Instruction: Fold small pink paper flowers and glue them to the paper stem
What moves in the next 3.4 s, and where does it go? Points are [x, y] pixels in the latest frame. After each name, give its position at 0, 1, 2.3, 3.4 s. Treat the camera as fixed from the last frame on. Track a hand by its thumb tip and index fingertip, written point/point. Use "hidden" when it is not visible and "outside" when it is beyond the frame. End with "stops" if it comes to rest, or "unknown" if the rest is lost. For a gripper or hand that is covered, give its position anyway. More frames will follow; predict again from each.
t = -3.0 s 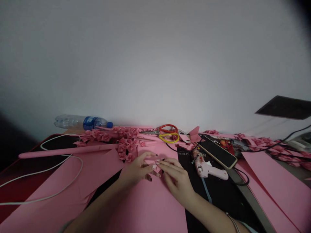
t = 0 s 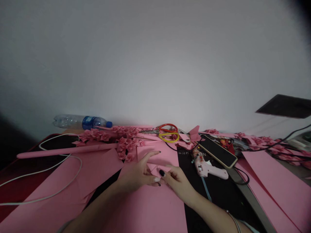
left hand: [161, 179]/[159, 153] [162, 176]/[158, 154] [161, 175]/[161, 162] [157, 167]/[151, 174]

